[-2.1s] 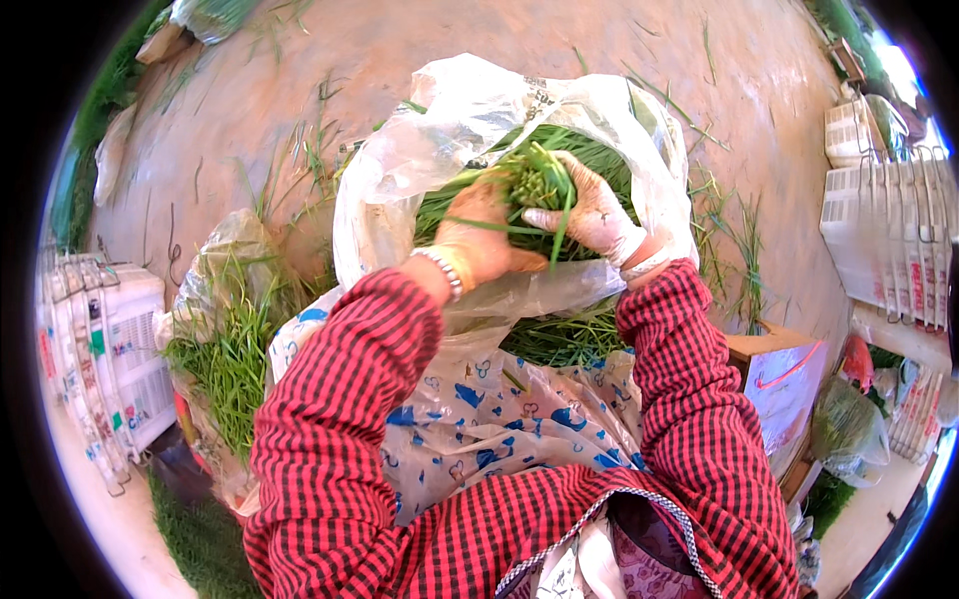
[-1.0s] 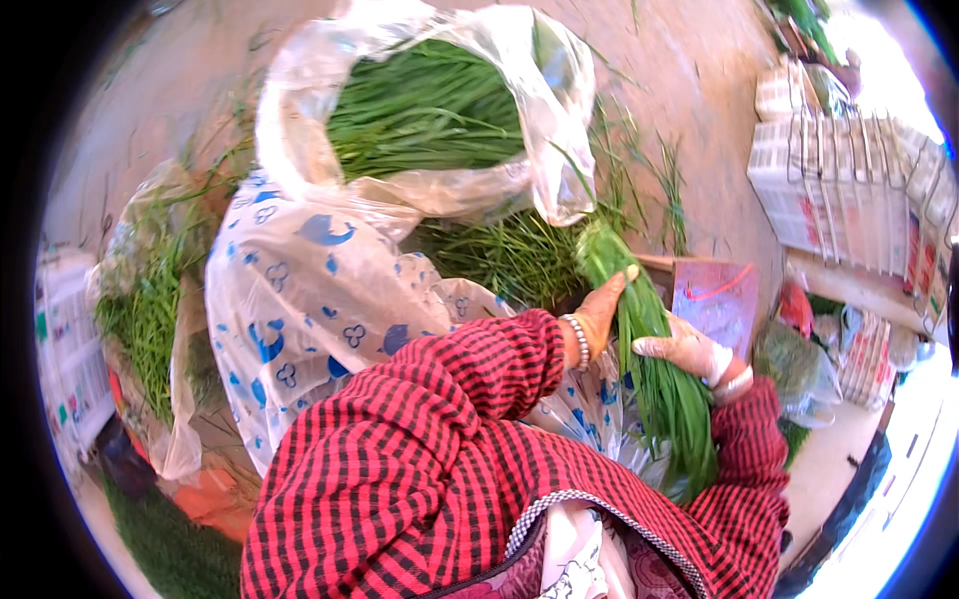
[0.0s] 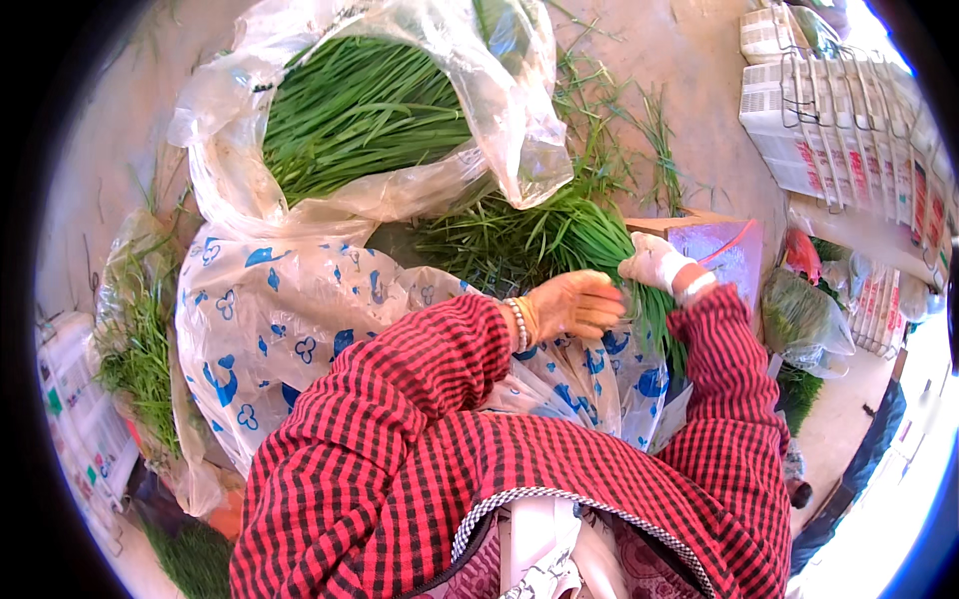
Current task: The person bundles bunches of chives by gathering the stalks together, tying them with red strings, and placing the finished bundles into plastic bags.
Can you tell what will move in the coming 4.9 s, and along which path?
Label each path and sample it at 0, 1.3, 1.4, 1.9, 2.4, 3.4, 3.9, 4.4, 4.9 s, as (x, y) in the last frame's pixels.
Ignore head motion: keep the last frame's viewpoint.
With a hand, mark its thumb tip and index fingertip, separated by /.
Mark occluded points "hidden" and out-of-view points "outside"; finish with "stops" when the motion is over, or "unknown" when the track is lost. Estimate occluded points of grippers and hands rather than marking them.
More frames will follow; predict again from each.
bunch of green chives with pale stems: hidden (552, 260) (515, 255) (408, 241) (428, 246) (524, 268) (474, 239) (460, 240) (467, 224)
left hand: (613, 279)/(619, 299) (463, 362)/(476, 280) (461, 381)/(459, 307) (398, 373)/(384, 321) (379, 357)/(387, 308) (411, 354)/(432, 285) (346, 322)/(396, 261) (351, 326)/(378, 259) (360, 311)/(388, 245)
right hand: (622, 270)/(636, 243) (690, 166)/(668, 147) (658, 165)/(639, 148) (593, 225)/(599, 191) (615, 203)/(616, 187) (762, 192)/(744, 164) (621, 245)/(641, 159) (622, 194)/(628, 176) (616, 200)/(617, 193)

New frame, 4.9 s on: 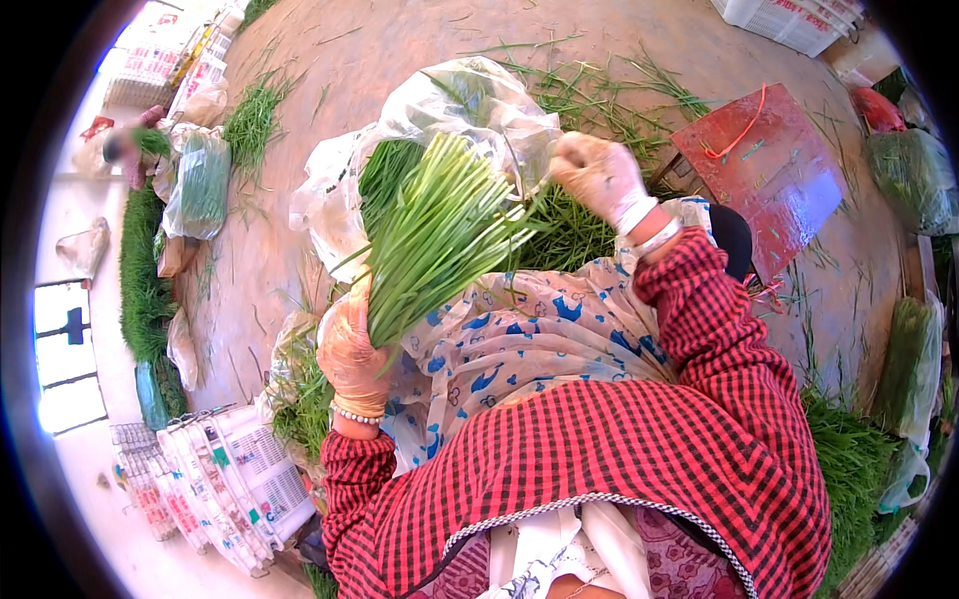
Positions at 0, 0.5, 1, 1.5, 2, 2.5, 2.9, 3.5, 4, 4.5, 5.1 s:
bunch of green chives with pale stems: (427, 247) (433, 249) (427, 243) (421, 266) (430, 294) (447, 307) (440, 291) (421, 275) (438, 267) (458, 272) (465, 284)
left hand: (384, 319)/(368, 272) (375, 317)/(371, 274) (380, 321)/(370, 269) (357, 326)/(365, 282) (351, 334)/(369, 298) (372, 329)/(401, 288) (372, 332)/(374, 288) (364, 327)/(355, 285) (382, 325)/(371, 285) (403, 332)/(399, 292) (400, 335)/(397, 300)
right hand: (553, 172)/(558, 166) (529, 187)/(514, 174) (479, 237)/(482, 218) (571, 178)/(576, 156) (549, 172)/(553, 158) (455, 216)/(456, 229) (577, 139)/(569, 153) (560, 191)/(555, 182) (496, 213)/(483, 199) (574, 166)/(574, 159) (516, 238)/(503, 226)

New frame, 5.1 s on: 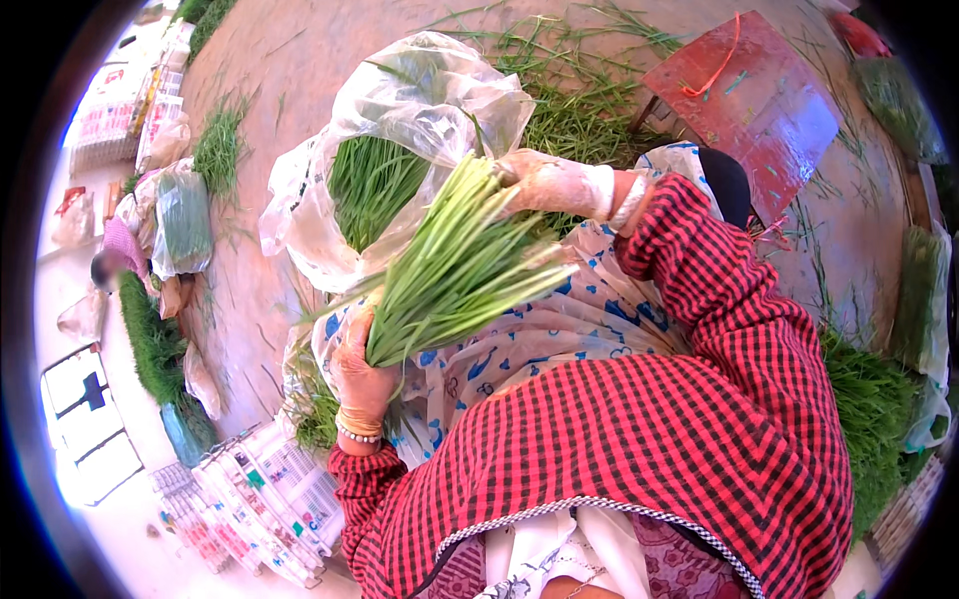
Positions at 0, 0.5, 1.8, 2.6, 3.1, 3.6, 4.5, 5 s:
bunch of green chives with pale stems: (445, 270) (437, 268) (423, 253) (432, 245) (401, 248) (402, 258) (415, 259) (423, 261)
left hand: (388, 334)/(378, 300) (379, 338)/(367, 302) (423, 350)/(417, 325) (433, 344)/(441, 312) (430, 334)/(431, 300) (421, 353)/(424, 321) (430, 358)/(430, 331) (427, 357)/(436, 325)
right hand: (485, 215)/(471, 204) (517, 228)/(493, 180) (560, 126)/(550, 119) (518, 106)/(511, 103) (452, 208)/(481, 193) (521, 131)/(513, 100) (489, 171)/(475, 129) (535, 110)/(526, 105)

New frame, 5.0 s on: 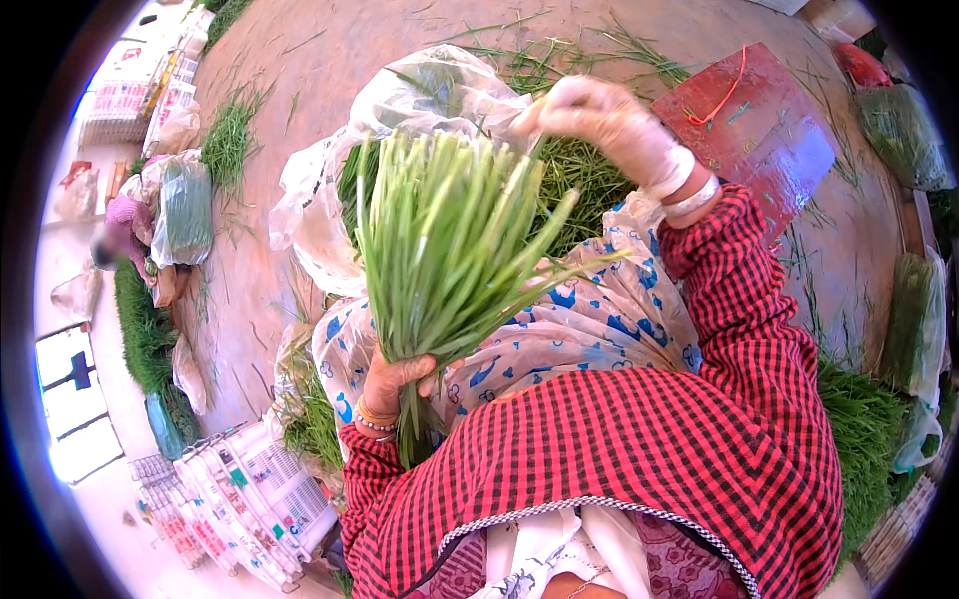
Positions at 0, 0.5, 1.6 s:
bunch of green chives with pale stems: (435, 262) (408, 254) (418, 257)
left hand: (432, 357)/(441, 326) (404, 339)/(437, 321) (435, 344)/(440, 318)
right hand: (557, 125)/(547, 120) (482, 201)/(479, 152) (480, 194)/(487, 180)

